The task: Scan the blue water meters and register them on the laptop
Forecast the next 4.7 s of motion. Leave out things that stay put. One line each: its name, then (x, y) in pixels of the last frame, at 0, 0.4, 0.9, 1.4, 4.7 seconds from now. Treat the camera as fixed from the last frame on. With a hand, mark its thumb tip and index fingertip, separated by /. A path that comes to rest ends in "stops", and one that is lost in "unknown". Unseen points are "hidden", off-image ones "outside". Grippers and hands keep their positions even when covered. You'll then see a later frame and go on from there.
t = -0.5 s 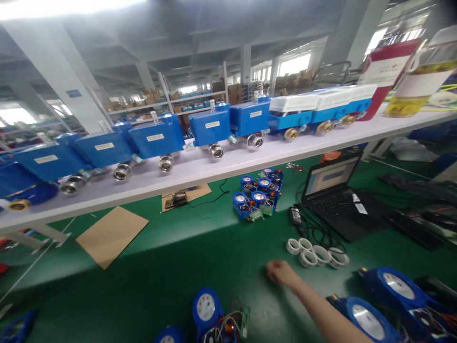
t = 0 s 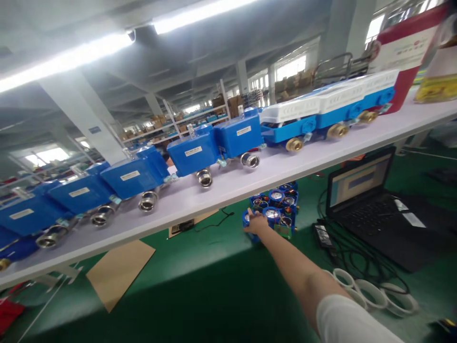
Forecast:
blue water meter with exposed wires: (252, 225) (257, 246) (267, 291) outside outside
blue water meter with exposed wires: (276, 220) (276, 220) (276, 220) (276, 220) (286, 233)
right hand: (245, 221)/(250, 213) (252, 248)/(254, 230) (261, 298)/(262, 262) outside/(244, 297) (277, 237)/(281, 223)

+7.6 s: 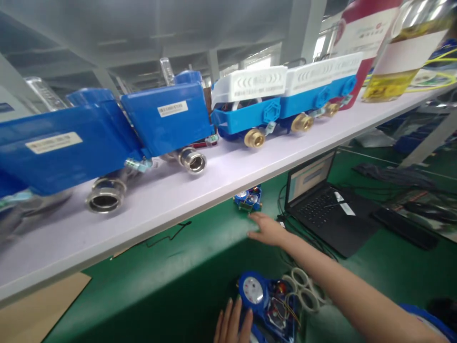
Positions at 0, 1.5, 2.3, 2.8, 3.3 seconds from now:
blue water meter with exposed wires: (248, 199) (249, 210) (251, 216) (250, 220) (250, 221)
right hand: (249, 234)/(247, 218) (258, 218)/(248, 199) (252, 209)/(252, 206) (252, 217)/(260, 221) (253, 222)/(258, 224)

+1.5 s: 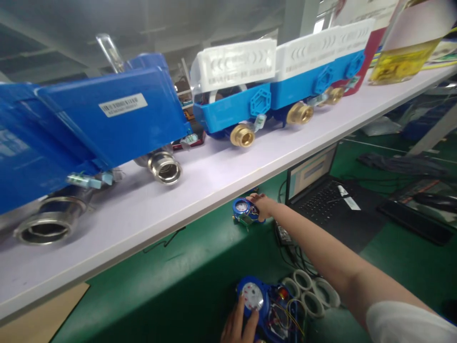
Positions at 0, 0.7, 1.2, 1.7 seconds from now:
blue water meter with exposed wires: (247, 211) (250, 216) (248, 220) (248, 222)
right hand: (257, 218)/(246, 199) (250, 209)/(251, 205) (251, 217)/(260, 221) (252, 222)/(258, 223)

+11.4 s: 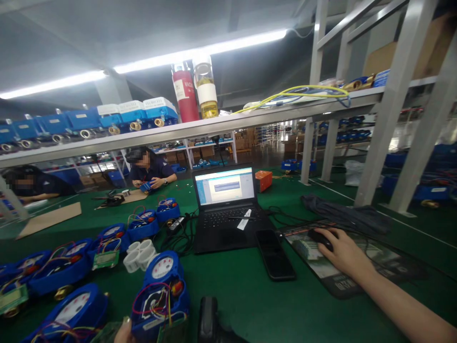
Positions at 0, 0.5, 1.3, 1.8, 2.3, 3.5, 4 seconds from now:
black handheld barcode scanner: (214, 324) (214, 324) (214, 324) (214, 324) (214, 324) outside outside
right hand: (319, 241)/(315, 229) (319, 240)/(315, 229) (318, 243)/(313, 230) (317, 242)/(313, 230) (269, 295)/(263, 275) outside outside/(246, 335)

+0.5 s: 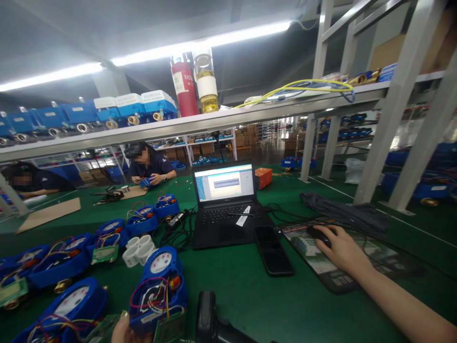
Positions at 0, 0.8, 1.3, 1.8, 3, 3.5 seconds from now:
black handheld barcode scanner: (214, 322) (214, 322) (214, 322) (214, 322) outside outside
right hand: (318, 237)/(314, 226) (317, 239)/(312, 226) (316, 239)/(312, 227) (267, 290)/(261, 270) outside outside/(243, 328)

